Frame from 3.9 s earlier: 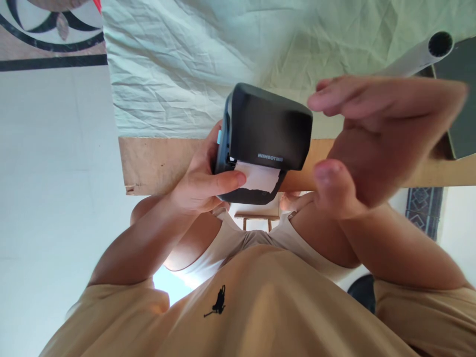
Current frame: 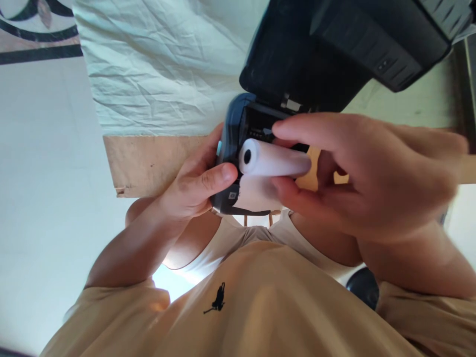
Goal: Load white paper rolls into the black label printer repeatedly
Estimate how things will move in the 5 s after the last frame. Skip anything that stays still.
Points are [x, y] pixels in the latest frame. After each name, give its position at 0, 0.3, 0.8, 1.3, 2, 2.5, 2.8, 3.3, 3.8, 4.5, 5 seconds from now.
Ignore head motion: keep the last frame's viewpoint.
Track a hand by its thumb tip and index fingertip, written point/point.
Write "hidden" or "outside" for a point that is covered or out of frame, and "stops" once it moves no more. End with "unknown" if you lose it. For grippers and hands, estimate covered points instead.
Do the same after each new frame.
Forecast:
thick white paper roll: [274, 161] hidden [401, 89] [380, 96] [359, 103] [356, 103] [345, 109] [351, 105] [350, 95] [346, 86] [347, 86]
left hand: [224, 163]/[254, 126] [224, 151]/[261, 130] [223, 153]/[258, 135] [225, 154]/[255, 138] [224, 150]/[256, 133] [222, 153]/[253, 140] [221, 153]/[250, 140] [226, 154]/[258, 137] [223, 149]/[259, 130] [221, 143]/[256, 124] [221, 145]/[257, 122]

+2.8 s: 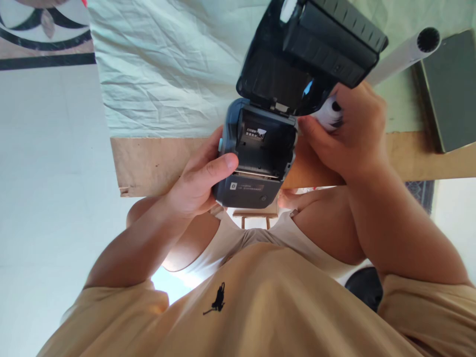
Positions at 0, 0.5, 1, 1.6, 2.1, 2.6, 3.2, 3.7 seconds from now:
black label printer: [266, 128] [264, 128] [265, 128] [261, 126] [261, 126] [263, 126] [264, 125] [256, 119]
thick white paper roll: [328, 113] [332, 110] [331, 102] [328, 95] stops
thin white paper roll: [403, 57] [403, 57] [403, 57] [403, 57] [403, 57] [396, 58] [380, 69] [281, 145]
left hand: [224, 150]/[248, 139] [229, 149]/[255, 136] [227, 145]/[256, 130] [225, 140]/[254, 126] [225, 142]/[255, 124] [228, 144]/[251, 127] [231, 141]/[254, 126] [227, 136]/[255, 130]
right hand: [299, 121]/[309, 114] [303, 116]/[313, 108] [305, 118]/[312, 93] [322, 113]/[312, 84] [316, 112]/[333, 67] [382, 88]/[391, 35] [378, 90]/[365, 44] [278, 144]/[263, 128]

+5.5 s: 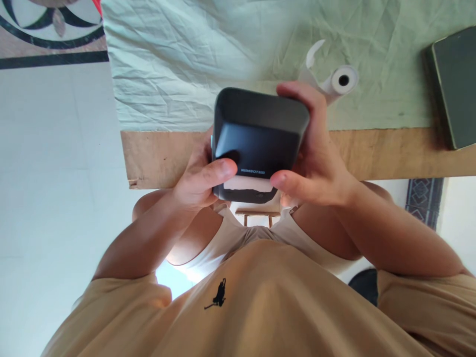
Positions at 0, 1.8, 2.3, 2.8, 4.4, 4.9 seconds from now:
black label printer: [257, 142] [253, 137] [253, 136] [272, 111] [263, 118] [263, 117]
thin white paper roll: [249, 183] hidden [244, 168] hidden [417, 48] [407, 44]
right hand: [269, 189]/[276, 98] [265, 190]/[279, 75] [265, 181]/[271, 81] [304, 137]/[319, 145] [375, 83]/[413, 31] [322, 114]/[334, 61]

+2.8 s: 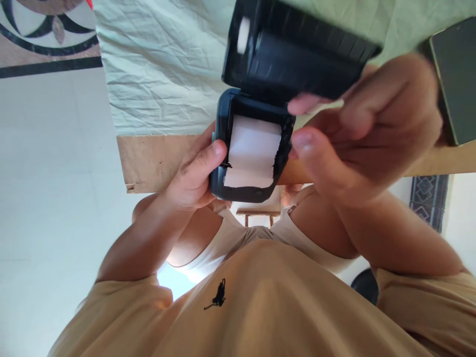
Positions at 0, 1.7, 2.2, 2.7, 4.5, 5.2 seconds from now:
thick white paper roll: [325, 86] [325, 86] [326, 86] [329, 96] hidden [250, 139]
thin white paper roll: hidden [413, 43] [398, 40] stops
right hand: [290, 141]/[309, 147] [371, 79]/[408, 25] [316, 113]/[326, 59] [307, 109]/[318, 88] unknown

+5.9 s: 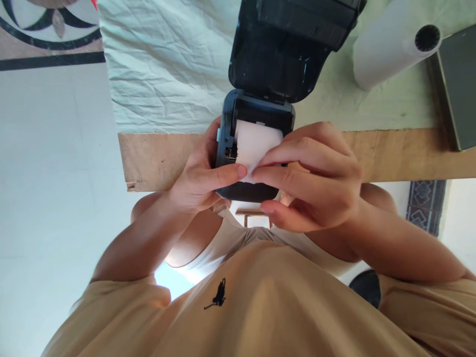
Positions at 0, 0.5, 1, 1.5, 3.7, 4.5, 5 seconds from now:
black label printer: [259, 114] [263, 120] [258, 143] [253, 143] [255, 146] [266, 127] [271, 121]
thick white paper roll: [257, 147] [259, 155] [250, 180] [246, 183] hidden [262, 154] [264, 153]
left hand: [248, 163]/[247, 129] [246, 172]/[242, 103] [222, 150]/[235, 99] [218, 139]/[246, 118] unknown
right hand: [259, 203]/[258, 178] [315, 149]/[311, 118] [276, 157]/[277, 107] [267, 169]/[264, 105] [260, 181]/[263, 116] unknown

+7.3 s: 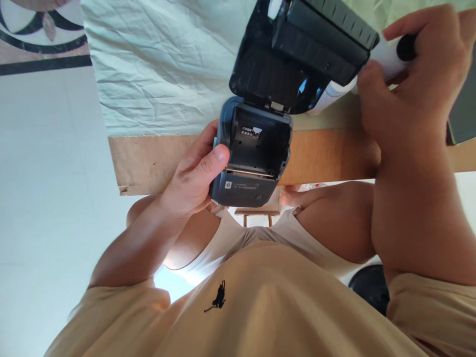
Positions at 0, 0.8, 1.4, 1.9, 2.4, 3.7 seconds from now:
black label printer: [259, 127] [259, 128] [257, 127] [252, 137] [244, 137] [251, 132]
thin white paper roll: hidden [389, 59] [346, 84] [274, 128] [250, 136] [252, 136]
left hand: [211, 141]/[246, 125] [213, 138]/[247, 124] [210, 140]/[246, 126] [221, 145]/[247, 124] [214, 139]/[242, 128] [226, 163]/[242, 126]

